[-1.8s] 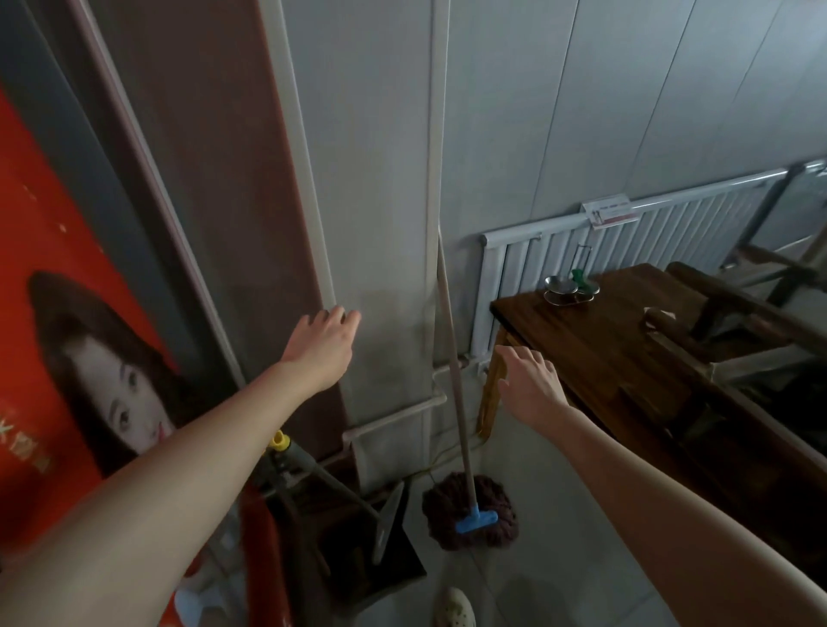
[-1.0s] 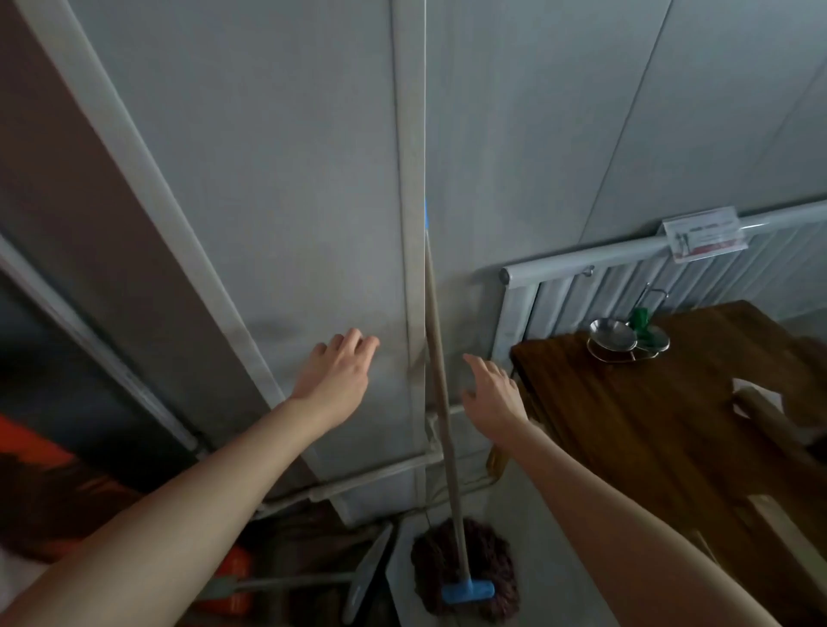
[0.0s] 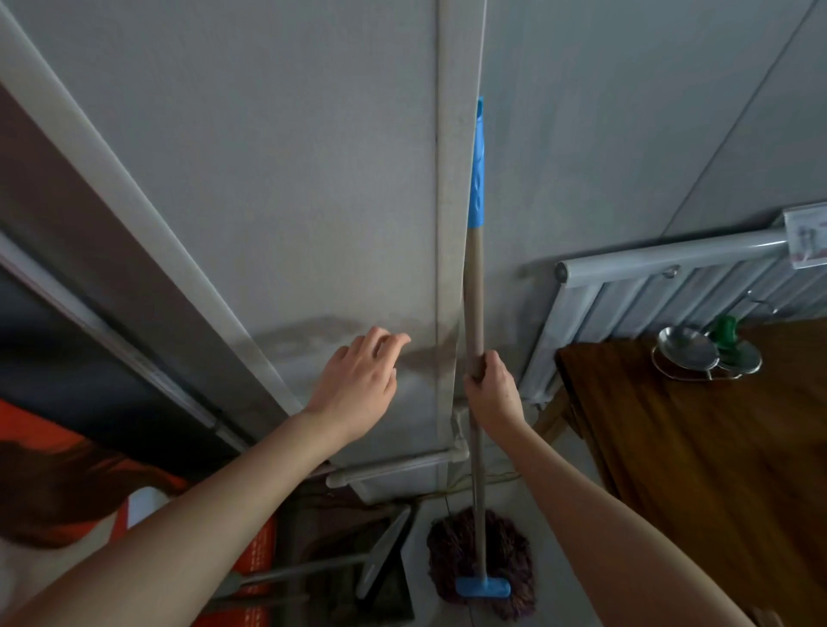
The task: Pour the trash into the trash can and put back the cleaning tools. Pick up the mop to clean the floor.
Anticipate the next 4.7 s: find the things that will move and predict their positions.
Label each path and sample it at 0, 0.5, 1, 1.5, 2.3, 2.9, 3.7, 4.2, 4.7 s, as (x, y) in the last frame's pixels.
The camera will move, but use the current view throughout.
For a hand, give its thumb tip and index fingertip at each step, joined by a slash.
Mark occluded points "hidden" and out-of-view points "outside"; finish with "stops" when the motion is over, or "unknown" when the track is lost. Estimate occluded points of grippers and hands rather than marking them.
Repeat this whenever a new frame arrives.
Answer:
string mop with wooden handle and blue grip: (476, 401) (514, 438) (528, 462) (527, 461) (534, 511) (414, 586) outside outside outside
left hand: (387, 378)/(403, 343) (525, 387)/(519, 335) (594, 404)/(611, 375) (597, 477)/(601, 422) unknown
right hand: (470, 375)/(476, 370) (509, 450)/(511, 443) (531, 491)/(530, 480) (525, 529)/(527, 524) outside outside unknown

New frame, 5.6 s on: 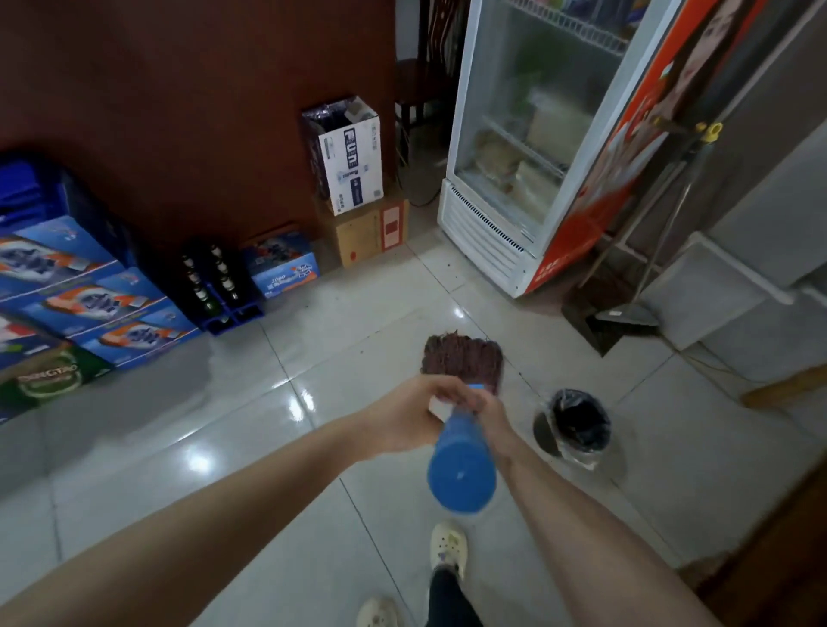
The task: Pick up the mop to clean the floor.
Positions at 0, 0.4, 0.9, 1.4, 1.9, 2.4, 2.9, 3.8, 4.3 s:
string mop with wooden handle and blue grip: (473, 403) (434, 487) (442, 576) outside outside (455, 473) (434, 592) (423, 608) (460, 440)
left hand: (465, 432)/(483, 409) (434, 556)/(440, 552) outside outside outside (456, 538)/(457, 513) outside outside (448, 498)/(458, 472)
right hand: (463, 402)/(453, 397) (437, 463)/(430, 473) (429, 567)/(439, 531) outside/(414, 588) outside/(391, 623) (452, 464)/(451, 446) (430, 569)/(436, 533) (416, 589)/(425, 552) (454, 434)/(462, 416)

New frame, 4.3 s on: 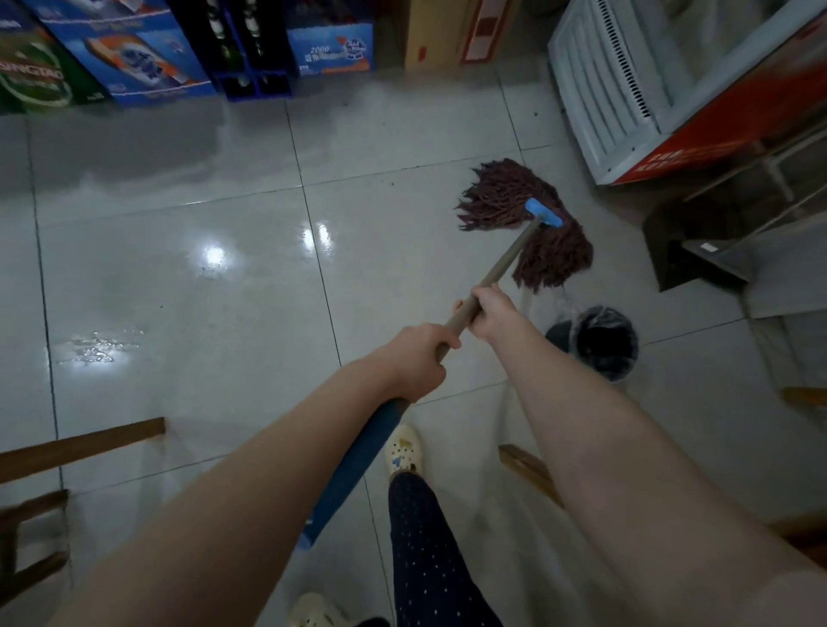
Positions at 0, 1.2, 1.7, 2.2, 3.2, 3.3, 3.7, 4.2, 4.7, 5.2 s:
string mop with wooden handle and blue grip: (476, 301) (278, 585) (441, 313) (437, 314) outside outside (374, 508) (341, 561) outside outside
left hand: (435, 359)/(460, 335) outside (400, 377)/(420, 352) (399, 383)/(418, 354) outside outside outside/(366, 587) outside outside outside
right hand: (469, 296)/(487, 279) (283, 549)/(325, 498) (434, 306)/(452, 292) (435, 308)/(455, 288) outside/(319, 581) (282, 621)/(322, 557) (381, 467)/(383, 450) (352, 522)/(360, 471) outside outside

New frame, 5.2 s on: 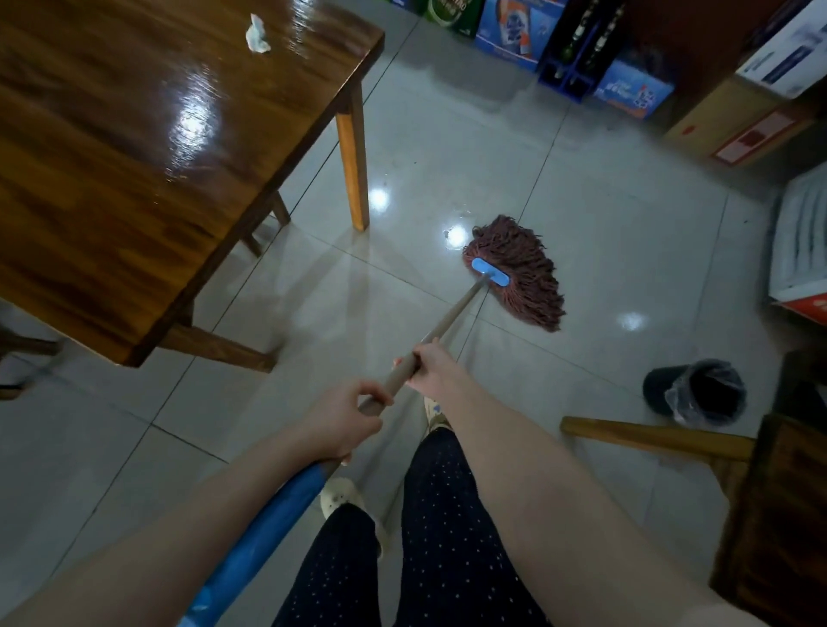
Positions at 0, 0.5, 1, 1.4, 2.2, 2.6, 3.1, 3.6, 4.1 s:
string mop with wooden handle and blue grip: (412, 362) (544, 257) (520, 271) (440, 373) (516, 273) (578, 213) (527, 284) (415, 397) (451, 327)
left hand: (382, 414)/(395, 399) (541, 286)/(548, 277) (508, 303)/(520, 289) (418, 436)/(429, 414) (516, 304)/(527, 290) (589, 234)/(597, 227) (532, 320)/(542, 309) (401, 470)/(412, 450) (450, 377)/(461, 362)
right hand: (415, 357)/(439, 337) (540, 269)/(539, 256) (512, 277)/(524, 264) (434, 364)/(452, 345) (508, 279)/(514, 259) (573, 219)/(570, 209) (518, 285)/(524, 271) (413, 391)/(427, 367) (447, 323)/(453, 308)

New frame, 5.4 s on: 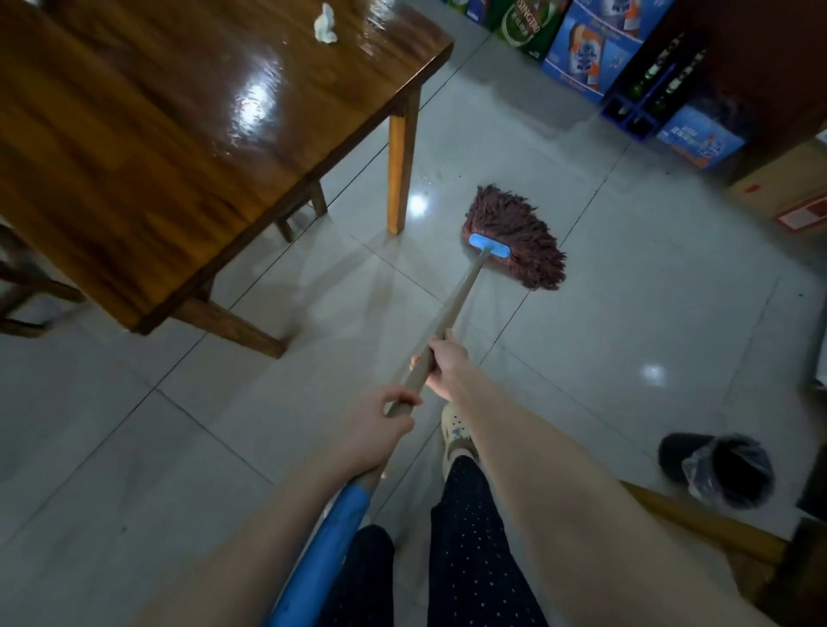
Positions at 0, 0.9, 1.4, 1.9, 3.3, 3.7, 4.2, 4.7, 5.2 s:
string mop with wooden handle and blue grip: (429, 354) (446, 327) (518, 220) (489, 290) (528, 205) (539, 126) (582, 79) (652, 81) (701, 155)
left hand: (411, 417)/(424, 399) (447, 382)/(459, 366) (529, 250)/(536, 242) (493, 345)/(503, 335) (548, 218)/(551, 219) (557, 125)/(562, 127) (609, 71)/(614, 70) (699, 70)/(705, 72) (778, 157)/(797, 152)
right hand: (427, 347)/(434, 333) (443, 318)/(436, 309) (512, 221)/(506, 211) (477, 286)/(479, 273) (511, 213)/(508, 205) (527, 145)/(524, 136) (569, 106)/(564, 93) (626, 106)/(621, 94) (664, 168)/(638, 160)

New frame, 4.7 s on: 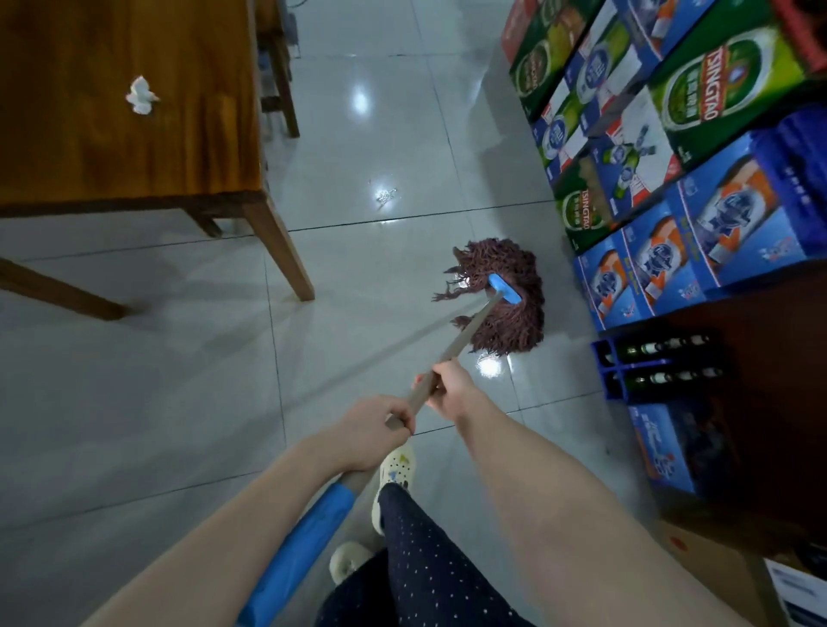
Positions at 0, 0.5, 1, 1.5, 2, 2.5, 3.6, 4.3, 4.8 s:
string mop with wooden handle and blue grip: (430, 380) (373, 509) outside (421, 507) (455, 422) (497, 619) (467, 547) (499, 541) outside
left hand: (408, 422)/(418, 429) (351, 613)/outside outside (444, 608)/(454, 606) (488, 491)/(494, 489) outside outside outside outside
right hand: (435, 377)/(446, 360) (382, 478)/(393, 441) (341, 594)/(350, 536) (415, 482)/(414, 441) (444, 405)/(438, 379) (472, 571)/(467, 517) (447, 517)/(430, 485) (471, 508)/(466, 461) (530, 625)/(514, 568)

